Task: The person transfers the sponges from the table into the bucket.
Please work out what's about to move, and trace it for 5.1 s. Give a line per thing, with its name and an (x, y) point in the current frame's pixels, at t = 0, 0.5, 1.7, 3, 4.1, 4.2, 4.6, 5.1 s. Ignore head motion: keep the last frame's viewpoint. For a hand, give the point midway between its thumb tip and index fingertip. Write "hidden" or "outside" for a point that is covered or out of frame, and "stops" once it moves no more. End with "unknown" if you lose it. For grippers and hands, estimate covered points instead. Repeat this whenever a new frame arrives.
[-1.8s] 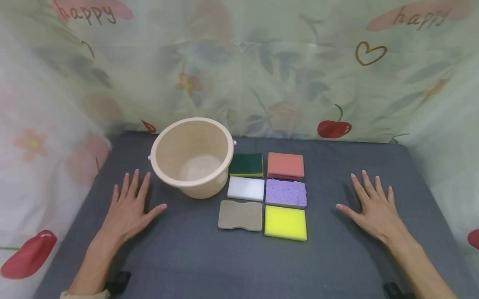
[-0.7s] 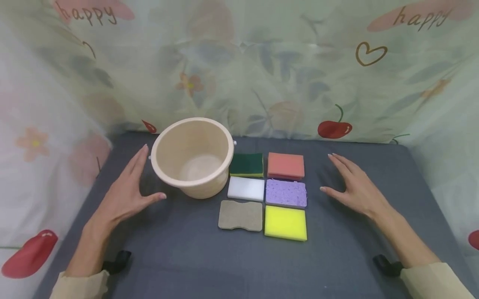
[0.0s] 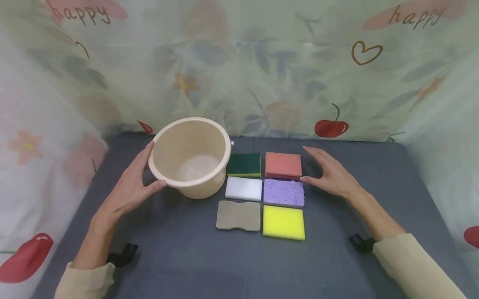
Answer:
pink sponge: (284, 164) (283, 165) (281, 155) (242, 134) (200, 133) (199, 134) (192, 141) (186, 143)
right hand: (299, 164) (289, 164) (287, 155) (248, 131) (210, 128) (209, 129) (201, 134) (193, 140)

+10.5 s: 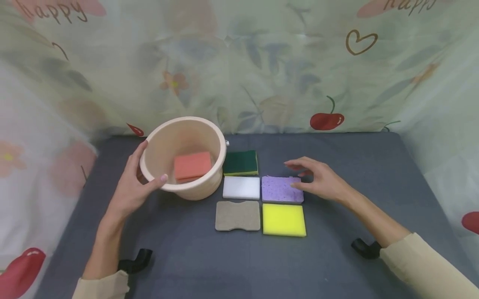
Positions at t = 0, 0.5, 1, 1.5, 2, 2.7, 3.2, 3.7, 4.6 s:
purple sponge: (282, 189) (282, 189) (282, 189) (282, 189) (283, 187) (282, 177) (275, 171) (272, 160) (243, 153)
right hand: (286, 174) (291, 182) (289, 187) (283, 187) (282, 186) (283, 176) (277, 171) (274, 161) (245, 152)

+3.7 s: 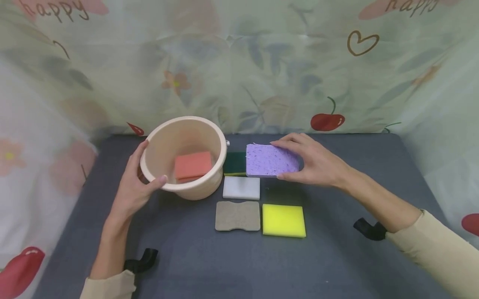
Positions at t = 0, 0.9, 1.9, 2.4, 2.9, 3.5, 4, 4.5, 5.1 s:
purple sponge: (272, 160) (243, 153) (212, 147) (199, 150) (187, 149) (181, 156) (180, 163) (181, 166) (191, 173)
right hand: (274, 161) (246, 152) (216, 147) (203, 148) (192, 148) (187, 155) (187, 162) stops

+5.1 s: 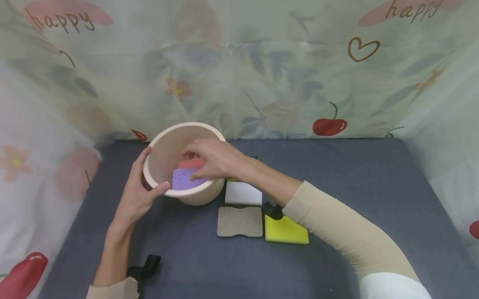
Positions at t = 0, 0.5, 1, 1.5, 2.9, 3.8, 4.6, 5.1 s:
right hand: (189, 168) (193, 165) (210, 165) (234, 168) (275, 192) (289, 213) (284, 224) (284, 223)

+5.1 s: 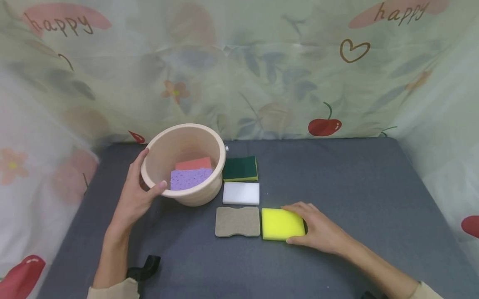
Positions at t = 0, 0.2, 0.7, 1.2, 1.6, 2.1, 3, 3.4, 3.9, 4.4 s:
yellow sponge: (283, 224) (283, 222) (280, 212) (274, 204) (267, 198) (255, 186) (226, 166) (214, 158) (203, 151) (191, 149)
right hand: (282, 222) (282, 219) (280, 210) (274, 203) (267, 197) (257, 186) (230, 165) (218, 157) (207, 150) (196, 147)

